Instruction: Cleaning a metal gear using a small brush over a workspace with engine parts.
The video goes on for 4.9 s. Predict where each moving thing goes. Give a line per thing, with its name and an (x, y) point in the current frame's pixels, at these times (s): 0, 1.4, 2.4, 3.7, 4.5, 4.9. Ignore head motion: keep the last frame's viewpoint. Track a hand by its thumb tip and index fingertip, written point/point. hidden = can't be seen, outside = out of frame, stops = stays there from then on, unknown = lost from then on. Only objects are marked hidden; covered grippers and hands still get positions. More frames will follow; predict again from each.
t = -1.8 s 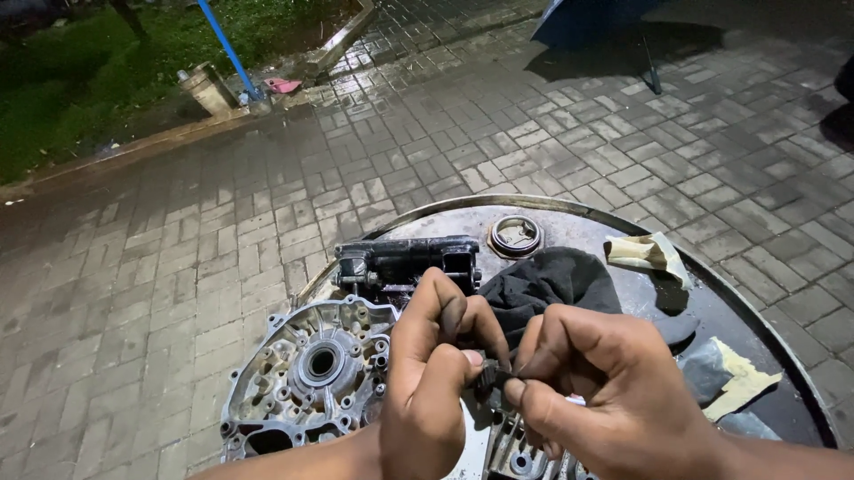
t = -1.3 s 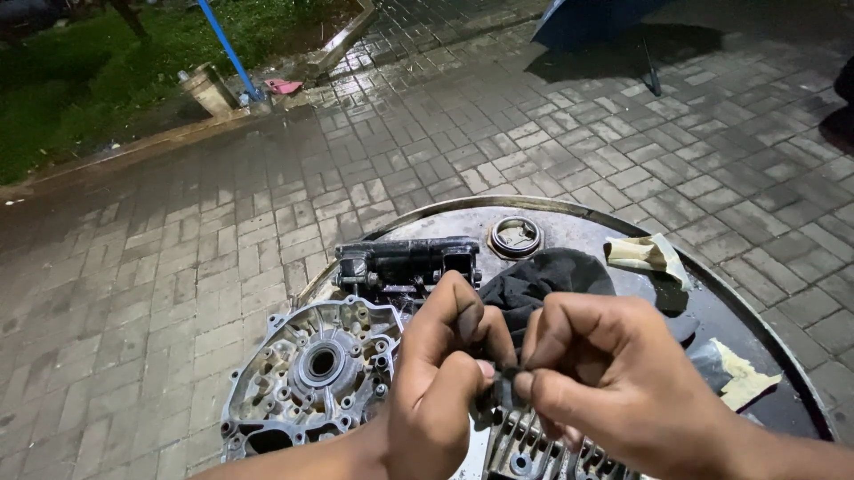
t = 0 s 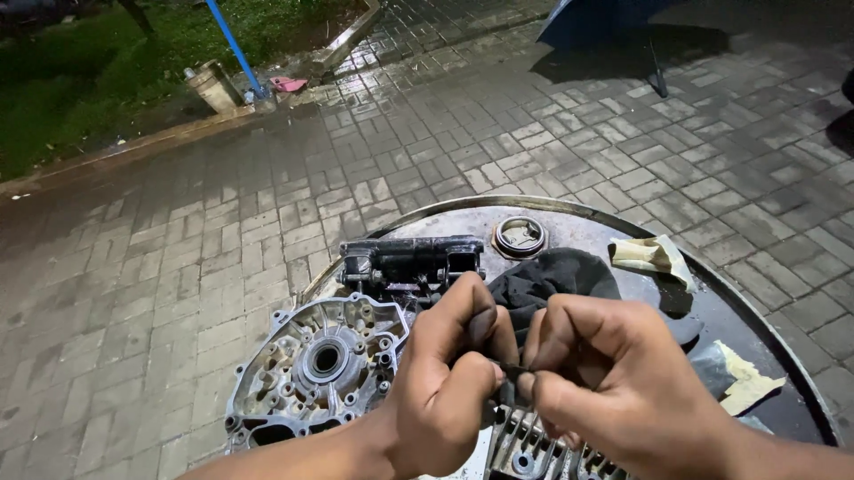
small toothed metal gear: (492, 384) (477, 354) (492, 393) (486, 400) (471, 379) (481, 382)
small dark abrasive cleaning piece: (511, 383) (525, 359) (519, 403) (508, 403) (530, 361) (509, 401)
left hand: (489, 365)/(478, 352) (469, 306)/(463, 298) (485, 374)/(493, 357) (483, 378)/(468, 357) (458, 339)/(477, 357) (480, 325)/(475, 362)
right hand: (516, 382)/(563, 386) (526, 361)/(540, 348) (522, 403)/(561, 406) (509, 401)/(567, 396) (535, 359)/(562, 346) (512, 404)/(538, 403)

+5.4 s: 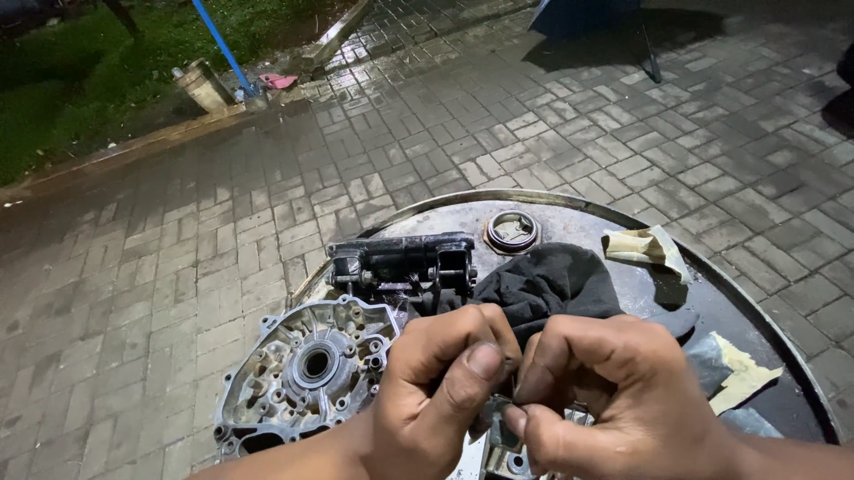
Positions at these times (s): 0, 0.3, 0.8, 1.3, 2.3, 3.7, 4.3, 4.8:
small toothed metal gear: (480, 407) (491, 401) (490, 402) (488, 410) (486, 388) (447, 331) (442, 428) (498, 327)
small dark abrasive cleaning piece: (502, 416) (508, 402) (506, 394) (506, 401) (503, 377) (512, 342) (514, 266) (563, 248)
left hand: (487, 352)/(478, 389) (494, 350)/(499, 389) (501, 341)/(496, 389) (500, 345)/(487, 387) (499, 327)/(483, 371) (419, 244)/(458, 299) (518, 432)/(444, 374) (502, 343)/(514, 327)
right hand: (507, 416)/(546, 416) (507, 400)/(551, 405) (517, 391)/(548, 399) (514, 407)/(535, 404) (510, 372)/(551, 380) (510, 347)/(498, 322) (514, 290)/(517, 265) (555, 249)/(571, 256)

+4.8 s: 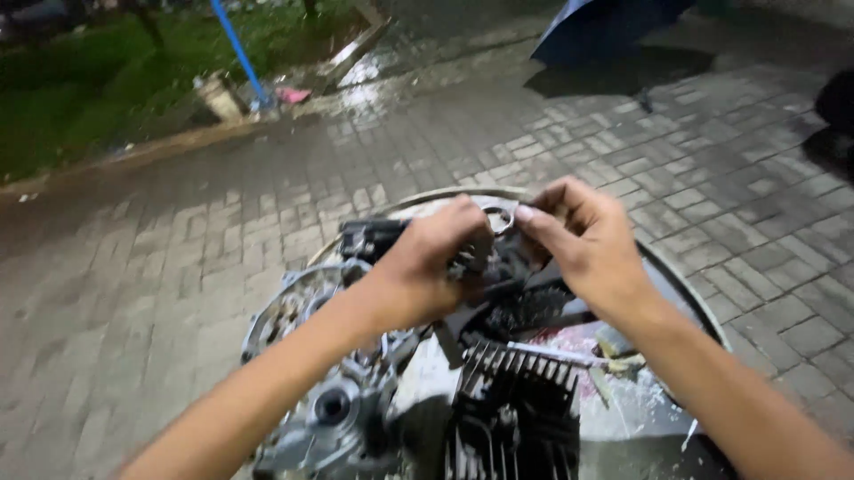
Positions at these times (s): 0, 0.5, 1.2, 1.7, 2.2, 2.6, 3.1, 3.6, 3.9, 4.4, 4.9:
small toothed metal gear: (467, 260) (484, 250) (485, 260) (479, 265) (479, 275) (474, 271) (475, 272) (478, 283) (478, 285) (483, 297) (481, 298)
small dark abrasive cleaning piece: (519, 213) (495, 235) (511, 256) (509, 261) (509, 278) (508, 283) (511, 283) (510, 303) (510, 308) (514, 322) (514, 312)
left hand: (470, 275)/(477, 256) (466, 265)/(481, 239) (478, 269)/(495, 238) (479, 273)/(492, 241) (475, 289)/(495, 256) (478, 288)/(494, 253) (476, 286)/(496, 256) (481, 296)/(501, 266) (485, 298)/(502, 270) (490, 311)/(504, 279) (485, 312)/(505, 274)
right hand: (513, 214)/(526, 220) (499, 234)/(506, 241) (508, 250)/(510, 258) (511, 262)/(504, 266) (510, 285)/(513, 279) (508, 295)/(508, 283) (511, 292)/(513, 281) (509, 304)/(512, 297) (506, 307)/(516, 308) (518, 321)/(521, 321) (520, 312)/(521, 310)

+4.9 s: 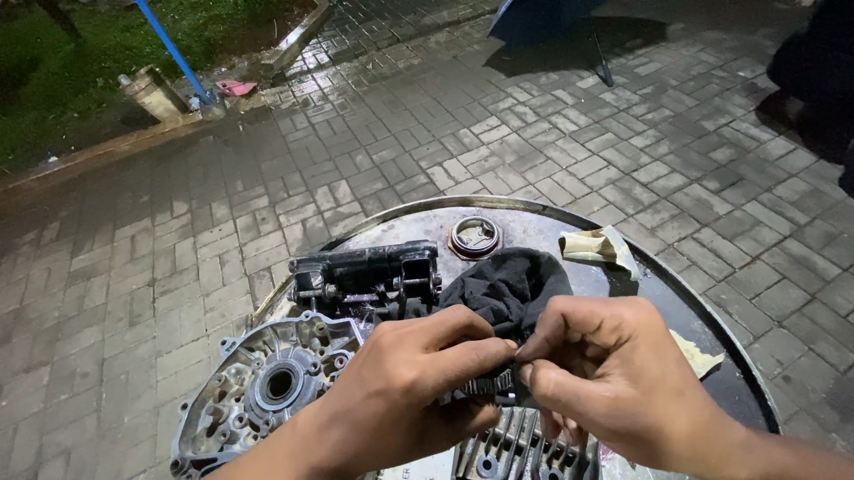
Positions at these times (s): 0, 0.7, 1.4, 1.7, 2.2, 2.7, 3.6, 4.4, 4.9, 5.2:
small toothed metal gear: (482, 380) (476, 366) (473, 371) (475, 374) (477, 376) (478, 375) (483, 380) (471, 358) (469, 354) (474, 364)
small dark abrasive cleaning piece: (522, 377) (519, 362) (515, 380) (512, 395) (514, 396) (516, 391) (521, 401) (514, 349) (518, 350) (527, 361)
left hand: (488, 395)/(513, 347) (477, 383)/(502, 344) (469, 385)/(499, 352) (469, 387)/(501, 357) (483, 389)/(506, 357) (498, 394)/(508, 353) (494, 402)/(513, 364) (490, 374)/(490, 332) (487, 370)/(484, 328) (491, 385)/(493, 339)
right hand: (529, 375)/(530, 376) (526, 365)/(529, 352) (520, 380)/(520, 367) (515, 393)/(520, 385) (518, 392)/(520, 382) (523, 389)/(525, 386) (528, 400)/(537, 394) (514, 370)/(522, 351) (527, 360)/(542, 353) (527, 372)/(535, 349)

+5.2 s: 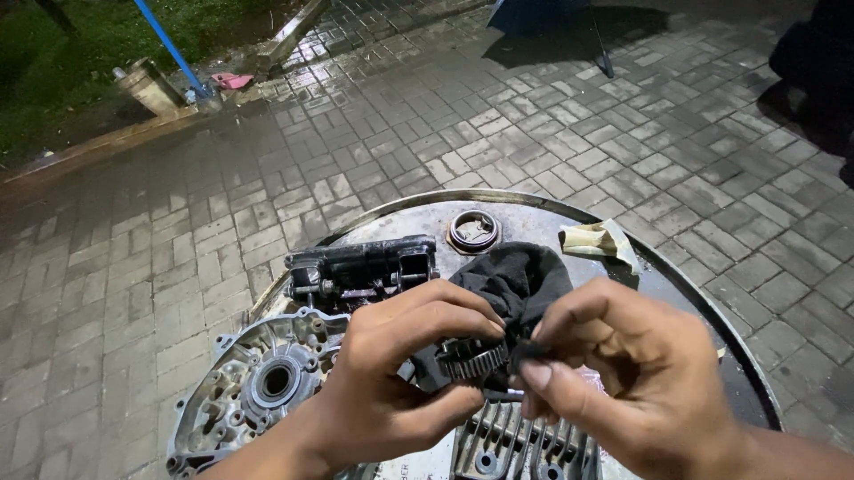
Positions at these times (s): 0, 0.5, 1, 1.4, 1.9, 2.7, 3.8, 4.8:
small toothed metal gear: (474, 359) (480, 370) (482, 373) (483, 376) (483, 376) (476, 366) (482, 392) (487, 403)
small dark abrasive cleaning piece: (527, 355) (526, 369) (525, 371) (521, 373) (525, 366) (522, 365) (518, 388) (518, 388)
left hand: (490, 380)/(493, 333) (495, 391)/(504, 345) (495, 392)/(500, 337) (500, 383)/(505, 344) (505, 395)/(503, 343) (501, 383)/(495, 339) (488, 385)/(489, 361) (489, 380)/(492, 369)
right hand: (528, 366)/(536, 343) (514, 394)/(545, 376) (523, 370)/(551, 373) (521, 370)/(536, 383) (523, 380)/(548, 378) (520, 362)/(542, 349) (514, 396)/(528, 389) (519, 395)/(531, 395)

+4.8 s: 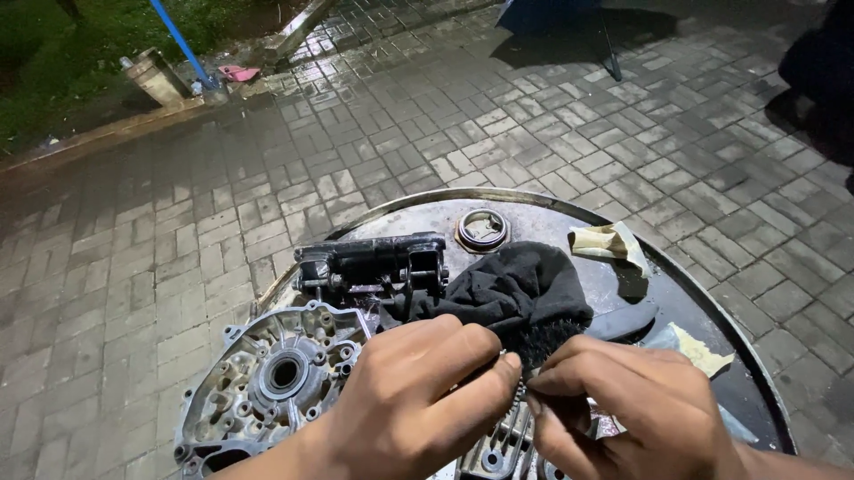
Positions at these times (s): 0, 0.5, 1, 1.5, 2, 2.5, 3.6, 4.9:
small toothed metal gear: (502, 400) (494, 389) (487, 378) (488, 376) (500, 390) (494, 388) (491, 380) (503, 400)
small dark abrasive cleaning piece: (531, 387) (549, 382) (527, 383) stops
left hand: (505, 378)/(507, 367) (526, 376)/(495, 391) (497, 358)/(504, 342) (493, 362)/(507, 344) (506, 370)/(510, 355) (502, 370)/(505, 352) (502, 365)/(501, 348) (510, 386)/(505, 367)

